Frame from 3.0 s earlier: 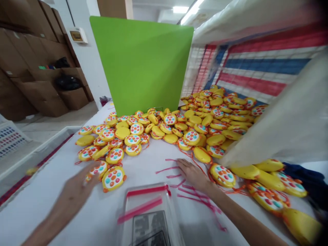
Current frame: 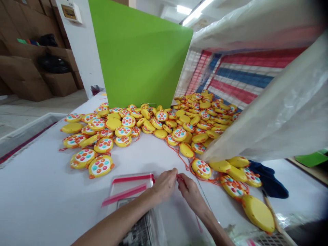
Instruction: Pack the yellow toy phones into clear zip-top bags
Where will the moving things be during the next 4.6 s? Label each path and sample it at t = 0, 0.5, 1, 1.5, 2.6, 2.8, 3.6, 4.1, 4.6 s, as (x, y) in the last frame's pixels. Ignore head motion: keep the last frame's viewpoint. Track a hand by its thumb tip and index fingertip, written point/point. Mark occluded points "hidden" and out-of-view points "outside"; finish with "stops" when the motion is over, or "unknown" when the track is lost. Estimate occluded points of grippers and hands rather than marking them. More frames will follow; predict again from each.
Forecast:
bunch of pink peel-off strips: (178, 178) (179, 186) (174, 187) (168, 200) (164, 198) (164, 197) (159, 192) (136, 196) outside
right hand: (177, 178)/(178, 184) (178, 170)/(182, 182) (183, 159)/(187, 171) (160, 173)/(157, 169) (158, 175)/(163, 186) (157, 172)/(163, 184) (158, 165)/(163, 178) (138, 178)/(141, 189) unknown

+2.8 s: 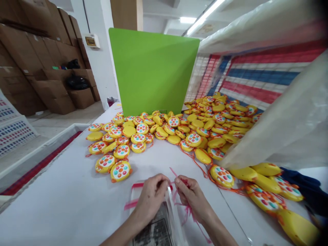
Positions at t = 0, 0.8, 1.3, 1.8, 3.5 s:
bunch of pink peel-off strips: (186, 202) (180, 197) (160, 199) outside hidden
left hand: (168, 181)/(170, 187) (171, 183)/(172, 193) (164, 179)/(169, 189) (110, 209)/(110, 222) unknown
right hand: (176, 178)/(182, 190) (176, 170)/(182, 184) (159, 182)/(161, 194) unknown

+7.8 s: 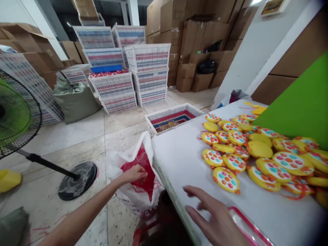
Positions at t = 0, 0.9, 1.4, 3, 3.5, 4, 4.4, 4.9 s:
white and red woven sack: (137, 176) (136, 173) (134, 173) (134, 154) (161, 161) stops
yellow toy phone: (226, 180) (226, 180) (226, 180) (226, 180) (226, 180) (225, 172) outside outside
left hand: (148, 173)/(146, 174) (140, 159)/(139, 163) (139, 158)/(141, 162) unknown
right hand: (180, 202)/(175, 184) (147, 171)/(147, 178) (143, 168)/(143, 162) (130, 173)/(130, 169) (210, 172)/(205, 168) (227, 181)/(228, 167) outside outside

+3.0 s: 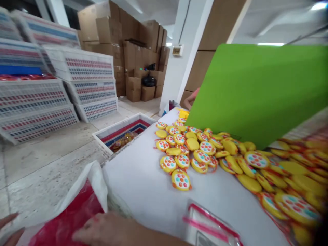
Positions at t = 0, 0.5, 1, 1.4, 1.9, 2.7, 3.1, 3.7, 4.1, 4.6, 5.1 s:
white and red woven sack: (69, 215) (118, 204) stops
yellow toy phone: (180, 180) (180, 180) (180, 175) (249, 227) (270, 236) (235, 234) (235, 240) outside outside outside outside
clear zip-top bag: (210, 232) (210, 232) (210, 232) (210, 232) (210, 232) outside outside outside outside outside outside
pink peel-off strip: hidden hidden hidden (207, 232) (207, 232) (201, 220) (209, 216) (226, 229) (222, 224) outside outside
right hand: outside (170, 188)/(165, 183) (182, 184)/(180, 170) (263, 224)/(247, 217) (284, 239)/(268, 225) outside/(235, 222) outside/(236, 228) outside (217, 236)/(210, 238) outside outside

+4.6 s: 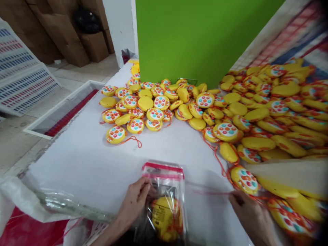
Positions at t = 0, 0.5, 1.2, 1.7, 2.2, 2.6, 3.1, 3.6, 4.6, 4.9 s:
yellow toy phone: (166, 217) (166, 215) (161, 211) (50, 101) hidden hidden hidden hidden hidden hidden
clear zip-top bag: (164, 208) (164, 207) (160, 204) (50, 101) hidden hidden hidden hidden hidden hidden
pink peel-off strip: (210, 193) (234, 212) stops
yellow toy phone: (136, 125) (136, 125) (136, 125) (136, 125) (149, 141) (179, 168) (184, 204) (168, 186) (165, 221) (164, 223)
clear zip-top bag: hidden hidden hidden (156, 191) (156, 191) (156, 191) (168, 213) (166, 215) (161, 215) (160, 216)
pink peel-off strip: hidden hidden hidden (152, 177) (152, 177) (152, 177) (152, 179) (150, 180) (162, 182) (158, 178)
left hand: (151, 184)/(153, 190) (153, 184)/(151, 188) (145, 189)/(138, 191) unknown
right hand: (227, 195)/(229, 199) (181, 188)/(180, 188) (188, 188)/(187, 198) (142, 139)/(138, 127) (152, 147)/(147, 136) (181, 170)/(181, 162) (191, 206)/(180, 189) (177, 194)/(173, 174) (170, 191)/(166, 193) (159, 183)/(154, 186)

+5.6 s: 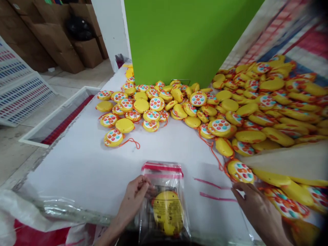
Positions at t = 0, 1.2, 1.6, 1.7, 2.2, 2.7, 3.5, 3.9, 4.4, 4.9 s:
yellow toy phone: (168, 212) (154, 202) (13, 81) (13, 81) hidden hidden hidden hidden hidden hidden
clear zip-top bag: (164, 205) (154, 197) (13, 81) (13, 81) hidden hidden hidden hidden hidden hidden
yellow toy phone: (151, 116) (151, 116) (151, 116) (151, 116) (158, 144) (174, 176) (174, 177) (168, 185) (166, 216) (164, 216)
clear zip-top bag: hidden hidden (146, 184) (146, 184) (146, 184) (146, 184) (155, 205) (145, 202) (145, 206) (145, 205)
left hand: (150, 182)/(150, 185) (136, 178)/(129, 183) unknown
right hand: (233, 188)/(232, 187) (185, 178)/(181, 183) (162, 129)/(156, 117) (158, 124)/(151, 114) (162, 148)/(159, 140) (178, 180)/(177, 168) (183, 184)/(178, 169) (177, 192)/(172, 173) (172, 194)/(171, 200) (159, 184)/(155, 188)

